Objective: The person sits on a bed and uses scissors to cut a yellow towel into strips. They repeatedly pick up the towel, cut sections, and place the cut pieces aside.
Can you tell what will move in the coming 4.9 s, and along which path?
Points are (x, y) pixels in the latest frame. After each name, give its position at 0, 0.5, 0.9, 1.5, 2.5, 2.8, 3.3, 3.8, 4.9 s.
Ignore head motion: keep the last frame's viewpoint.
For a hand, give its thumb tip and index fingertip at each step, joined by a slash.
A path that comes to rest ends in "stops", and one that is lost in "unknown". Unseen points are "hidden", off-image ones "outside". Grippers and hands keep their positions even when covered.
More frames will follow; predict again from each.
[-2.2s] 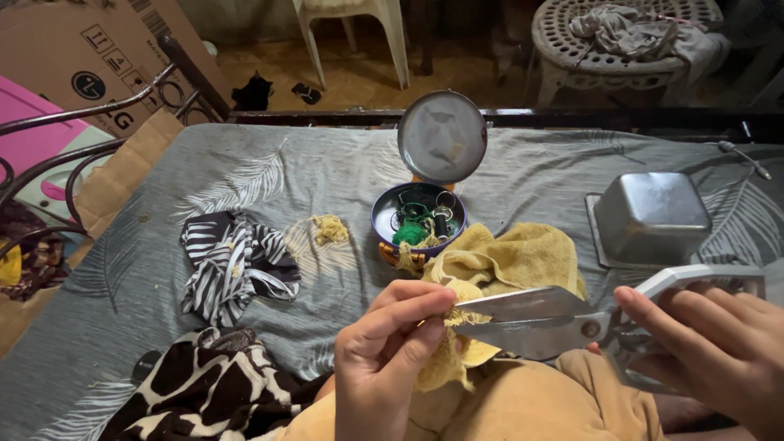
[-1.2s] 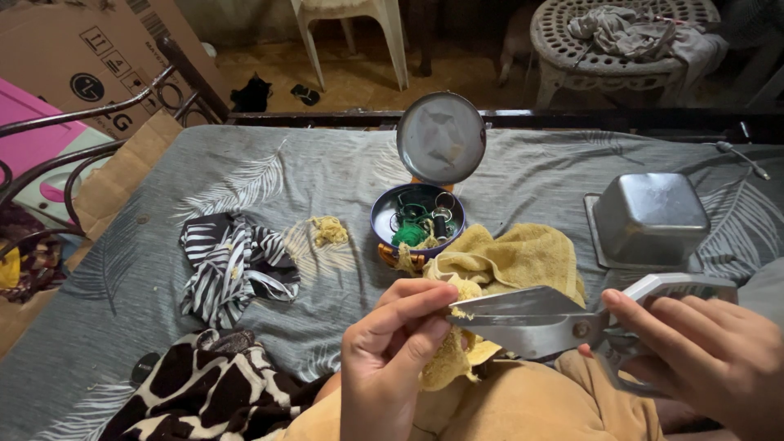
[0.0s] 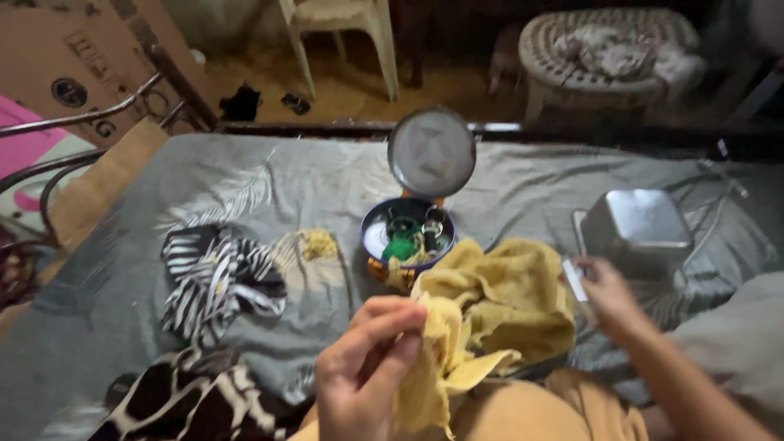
yellow towel: (480, 314) (427, 307) (408, 294) (395, 326) (491, 418) (492, 402) (494, 384) (500, 365) (491, 377)
silver scissors: (578, 289) (548, 256) (552, 273) stops
left hand: (414, 341)/(421, 318) (310, 323)/(303, 303) (295, 225)/(292, 195) (287, 113)/(288, 16) (475, 384)/(483, 347) (484, 384)/(487, 343) (478, 376)/(475, 334) (483, 370)/(474, 350) (468, 427)/(487, 396)
right hand: (570, 275)/(569, 260) (550, 276)/(557, 257) (452, 243)/(448, 232) (478, 122)/(461, 109) (518, 386)/(542, 364) (528, 385)/(542, 372) (531, 392)/(529, 377) (490, 423)/(526, 388) outside/(529, 431)

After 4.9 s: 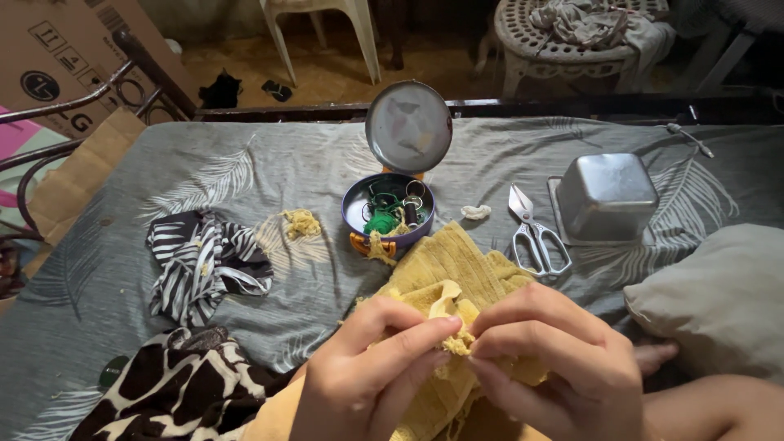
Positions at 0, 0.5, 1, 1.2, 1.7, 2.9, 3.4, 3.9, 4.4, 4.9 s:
yellow towel: (453, 306) (456, 299) (443, 319) (441, 334) (460, 346) (456, 330) (449, 325) (459, 330) (465, 328) (435, 326)
left hand: (434, 353)/(448, 321) (441, 313)/(459, 292) (426, 211)/(452, 193) (444, 223)/(468, 201) (486, 270)/(491, 197) (480, 374)/(510, 333) (498, 371)/(472, 334) (489, 389)/(470, 379) (495, 390)/(480, 385) (583, 381)/(551, 327)
right hand: (473, 366)/(486, 348) (467, 357)/(480, 312) (466, 253)/(451, 230) (473, 272)/(453, 240) (489, 226)/(483, 234) (602, 261)/(593, 269) (609, 282)/(588, 295) (662, 293)/(635, 316) (648, 288)/(635, 304) (647, 303)/(636, 329)

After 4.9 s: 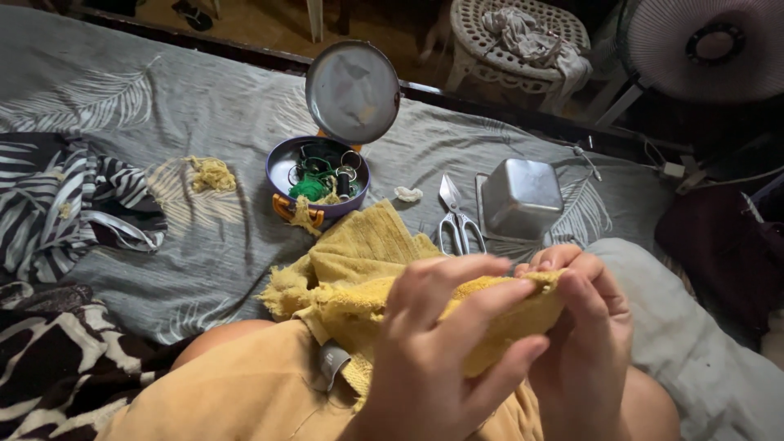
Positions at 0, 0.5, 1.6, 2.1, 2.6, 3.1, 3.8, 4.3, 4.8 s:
yellow towel: (386, 288) (385, 288) (396, 283) (403, 267) (437, 268) (413, 180) (457, 290) (410, 264) (397, 248)
left hand: (529, 342)/(508, 291) (549, 322)/(535, 285) (522, 329)/(508, 313) (486, 275)/(492, 249) (497, 136)/(506, 94) outside (469, 234)/(463, 223) (406, 225)/(407, 222) (399, 215)/(396, 207)
right hand: (575, 279)/(563, 302) (585, 296)/(566, 303) (536, 305)/(558, 274) (489, 292)/(510, 249) (506, 162)/(505, 137) (464, 118)/(455, 88) (542, 246)/(533, 240) (487, 300)/(492, 294) (562, 224)/(561, 221)

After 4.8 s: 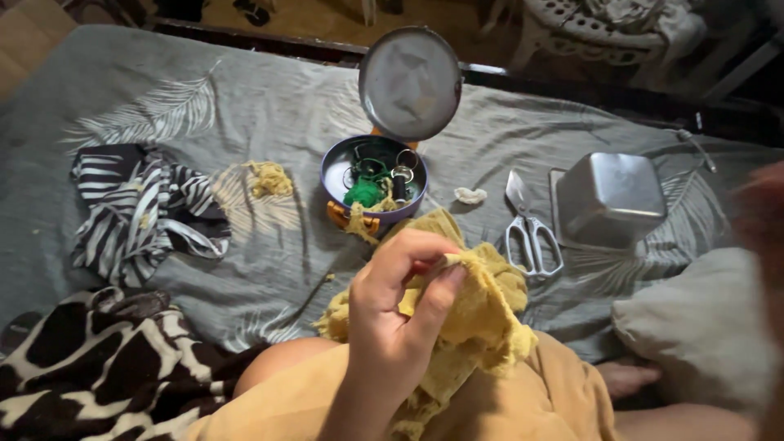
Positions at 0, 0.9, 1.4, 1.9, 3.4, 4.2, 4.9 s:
yellow towel: (456, 312) (459, 282) (460, 281) (467, 279) (473, 289) (455, 285) (463, 286)
silver scissors: (527, 224) (527, 224) (527, 224) (527, 224) (527, 218) (578, 335) (572, 348)
left hand: (458, 271)/(453, 259) (476, 303)/(471, 286) (483, 303)/(485, 286) (494, 319)/(491, 298) (471, 281)/(471, 272) (470, 276)/(469, 270) (468, 281)/(469, 266)
right hand: (675, 251)/(673, 246) (564, 339)/(555, 349) (560, 352)/(551, 361) (551, 357)/(559, 366) (519, 248)/(544, 233) (625, 426)/(605, 322) outside/(592, 336)

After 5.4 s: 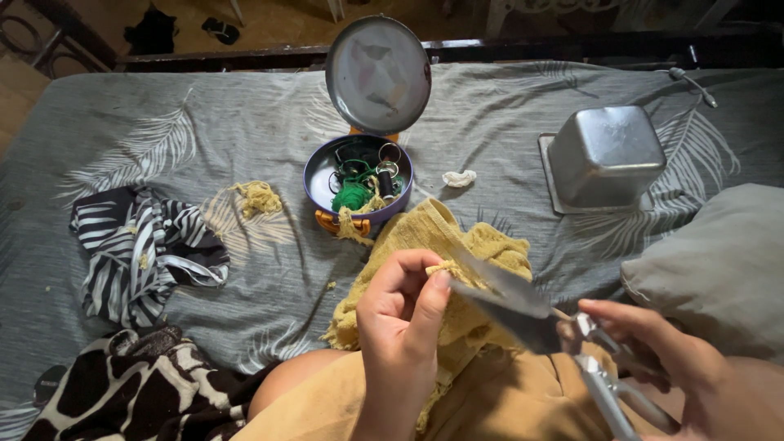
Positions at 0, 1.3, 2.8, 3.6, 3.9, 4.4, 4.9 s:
yellow towel: (441, 288) (436, 281) (431, 279) (429, 271) (427, 271) (446, 291) (443, 290)
silver scissors: (572, 333) (560, 328) (559, 318) (554, 319) (551, 315) (572, 234) (517, 208)
left hand: (443, 277)/(443, 268) (449, 283)/(458, 264) (451, 279)/(463, 263) (463, 292)/(472, 268) (459, 289)/(470, 263) (454, 280)/(463, 271) (440, 285)/(442, 271)
right hand: (614, 418)/(595, 311) (595, 419)/(590, 304) (603, 381)/(592, 296) (595, 391)/(577, 289) (593, 381)/(578, 291) (581, 255)/(576, 228) (522, 229)/(529, 197)

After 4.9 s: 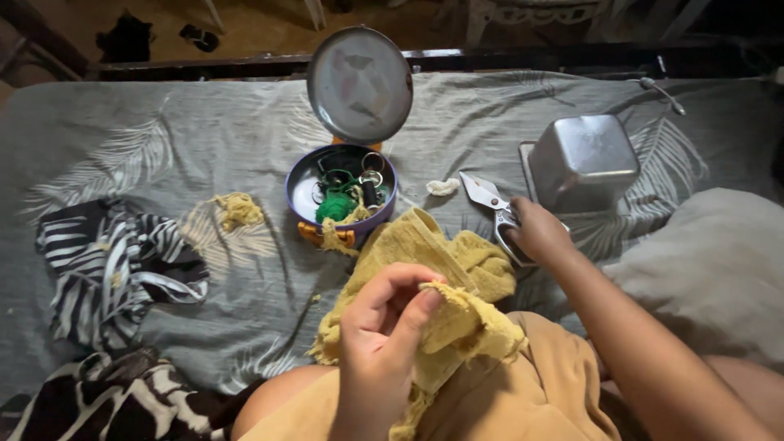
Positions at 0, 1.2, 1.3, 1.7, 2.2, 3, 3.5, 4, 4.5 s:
yellow towel: (435, 300) (420, 319) (413, 325) (406, 339) (402, 327) (415, 373) (459, 374) (461, 371) (421, 368)
left hand: (432, 295)/(434, 280) (420, 308)/(420, 287) (421, 313)/(423, 292) (425, 317)/(427, 300) (435, 326)/(437, 313) (432, 337)/(434, 322) (512, 407)/(514, 380) outside/(451, 422) outside/(421, 427)
right hand: (509, 234)/(515, 203) (543, 283)/(544, 287) (554, 288)/(555, 287) (602, 298)/(584, 285) (536, 285)/(540, 283) (626, 270)/(610, 265) (586, 439)/outside outside outside

